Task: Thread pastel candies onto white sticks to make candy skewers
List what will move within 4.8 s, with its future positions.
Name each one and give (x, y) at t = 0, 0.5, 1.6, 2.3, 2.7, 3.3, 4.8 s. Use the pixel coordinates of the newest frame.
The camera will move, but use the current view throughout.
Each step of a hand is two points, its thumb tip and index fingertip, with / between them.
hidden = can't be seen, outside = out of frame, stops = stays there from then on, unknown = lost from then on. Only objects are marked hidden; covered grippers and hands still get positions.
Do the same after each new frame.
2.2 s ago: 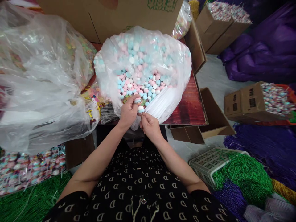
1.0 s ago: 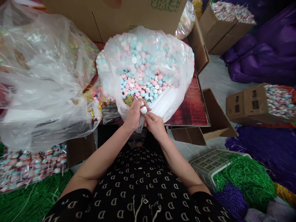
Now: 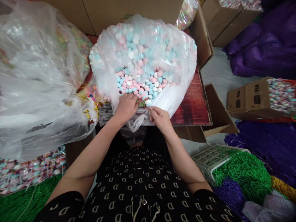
white stick with pastel candies: (148, 103) (146, 106) (149, 108) (146, 111) (146, 111) (154, 104) (147, 110)
pale macaron candy: (145, 98) (143, 103) (144, 104) (141, 106) (141, 106) (152, 98) (142, 104)
left hand: (137, 103)/(138, 102) (136, 99)/(135, 97) (132, 103)/(136, 99) (138, 99)/(134, 98) (137, 102)/(137, 102) (130, 98)/(133, 97) (140, 97)/(137, 96)
right hand: (148, 108)/(144, 111) (149, 113)/(143, 114) (152, 114)/(147, 116) (149, 117)/(144, 121) (148, 116)/(144, 121) (154, 110)/(150, 112) (149, 116)/(144, 116)

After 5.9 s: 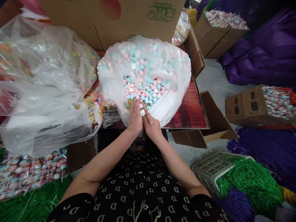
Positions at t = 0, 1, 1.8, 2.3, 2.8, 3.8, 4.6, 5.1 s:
white stick with pastel candies: (142, 113) (145, 98) (144, 98) (150, 96) (148, 93) (150, 98) (152, 103) (150, 116)
pale macaron candy: (141, 107) hidden hidden hidden hidden (149, 92) (150, 96) (146, 110)
right hand: (142, 117)/(141, 121) (147, 100)/(145, 102) (148, 101)/(146, 101) (149, 99)/(147, 103) (145, 101)/(145, 105) (145, 104)/(147, 102) (152, 108)/(149, 109) (152, 122)/(148, 121)

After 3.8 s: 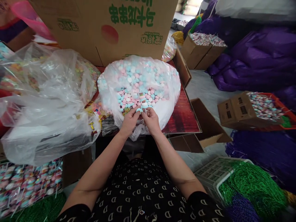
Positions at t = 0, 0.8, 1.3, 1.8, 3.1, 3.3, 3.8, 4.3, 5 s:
white stick with pastel candies: (145, 106) (146, 111) (145, 123) (145, 123) (144, 118) (140, 121) (141, 124) (141, 123) (172, 118)
pale macaron candy: (144, 101) (144, 105) (142, 118) (142, 117) (140, 112) (137, 115) (139, 118) (138, 117) (172, 111)
blue macaron candy: (139, 110) (136, 111) (137, 109) (138, 110) (137, 107) (134, 109) (134, 112) (136, 113) (171, 104)
left hand: (140, 111)/(141, 107) (138, 111)/(140, 108) (139, 109)/(140, 105) (140, 111)/(140, 106) (132, 102)/(136, 99) (132, 101)/(136, 104) (139, 108)/(139, 111) (137, 105)/(138, 112) (140, 110)/(137, 104)
right hand: (141, 112)/(142, 110) (147, 115)/(144, 116) (148, 128)/(144, 128) (149, 129)/(144, 128) (145, 123)/(143, 122) (141, 127)/(139, 125) (139, 129)/(136, 128) (140, 128)/(137, 125) (171, 124)/(167, 121)

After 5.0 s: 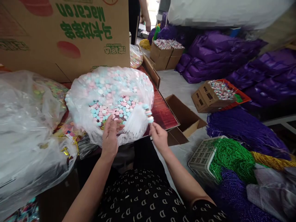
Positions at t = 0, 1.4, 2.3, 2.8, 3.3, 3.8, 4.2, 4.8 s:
white stick with pastel candies: (150, 120) (156, 117) stops
white stick: hidden hidden (134, 118) (126, 121) (124, 123) (127, 120) (135, 128) (123, 119)
blue macaron candy: (146, 107) (152, 108) stops
left hand: (115, 121)/(113, 115) (127, 124)/(128, 126) (128, 130)/(132, 127) (116, 128)/(118, 127) (119, 128)/(119, 126) (121, 130)/(125, 129) (113, 119)/(117, 118) (116, 122)/(116, 122)
right hand: (150, 126)/(147, 123) (137, 119)/(133, 117) (130, 115)/(129, 116) (132, 114)/(129, 116) (134, 114)/(133, 116) (133, 116)/(131, 115) (126, 122)/(126, 118) (126, 121)/(127, 121)

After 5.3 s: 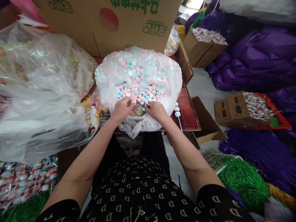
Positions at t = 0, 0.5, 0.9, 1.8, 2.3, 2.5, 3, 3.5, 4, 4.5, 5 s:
white stick: (148, 105) (147, 106) (151, 105) (143, 116) (144, 118) (143, 118) (144, 121) (149, 116) (149, 114) (144, 119) (141, 120)
pink and blue macaron candy: hidden hidden (139, 106) (139, 109) (139, 110) (135, 109) (139, 111) (148, 112) (147, 111) (142, 117) (140, 118)
left hand: (133, 104)/(134, 104) (136, 105)/(134, 106) (139, 103)/(139, 104) (140, 109)/(139, 108) (143, 112)/(140, 109) (138, 110)/(136, 108) (140, 113)/(140, 109) (140, 112)/(143, 107) (134, 113)/(134, 113) (136, 107)/(133, 107) (136, 108)/(131, 107)
right hand: (146, 107)/(146, 108) (146, 109)/(145, 109) (139, 106)/(142, 108) (141, 119)/(140, 120) (140, 121)/(141, 124) (141, 122)/(140, 125) (142, 123)/(139, 127) (147, 117)/(145, 121) (146, 115)/(142, 118) (144, 121)/(139, 123) (142, 124)/(137, 124)

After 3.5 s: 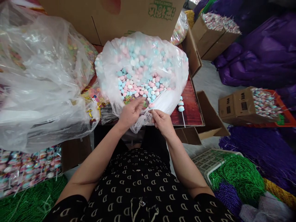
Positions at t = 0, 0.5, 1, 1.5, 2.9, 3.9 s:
white stick: (152, 109) (151, 108) (146, 113) (144, 113) (150, 113) (143, 117)
pink and blue macaron candy: (151, 105) (150, 104) (145, 110) (142, 111) (149, 109) (141, 116)
left hand: (142, 105)/(146, 100) (136, 106)/(136, 106) (138, 100)/(135, 100) (138, 100)/(133, 99) (136, 113)/(135, 111) (136, 104)/(134, 104)
right hand: (150, 110)/(147, 115) (149, 109)/(145, 112) (146, 115)/(141, 116) (144, 117)/(139, 117) (149, 115)/(144, 116) (143, 121)/(138, 122)

